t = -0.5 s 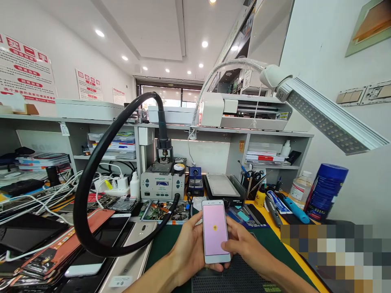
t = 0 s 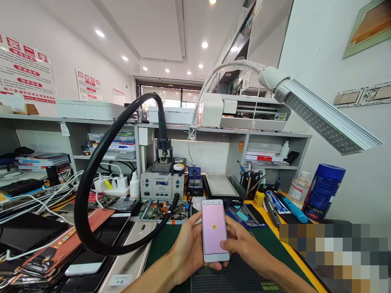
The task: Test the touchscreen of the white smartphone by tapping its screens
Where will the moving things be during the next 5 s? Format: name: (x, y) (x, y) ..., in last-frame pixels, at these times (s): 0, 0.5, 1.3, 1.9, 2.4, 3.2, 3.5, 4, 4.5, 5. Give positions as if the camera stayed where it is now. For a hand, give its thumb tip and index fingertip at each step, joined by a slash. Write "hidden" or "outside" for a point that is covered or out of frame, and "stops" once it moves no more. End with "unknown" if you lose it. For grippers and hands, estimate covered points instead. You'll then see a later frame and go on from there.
left hand: (206, 208)/(230, 225) (207, 209)/(230, 224) (207, 211)/(230, 227) (209, 212)/(227, 226) (207, 209)/(228, 228) (207, 213)/(223, 223) stops
right hand: (221, 246)/(211, 221) (221, 246)/(210, 221) (227, 247)/(209, 220) (227, 246)/(210, 222) (226, 240)/(211, 217) (225, 247)/(211, 219) (223, 248)/(210, 220) (221, 246)/(209, 218) (223, 244)/(209, 214) (214, 231)/(209, 219)

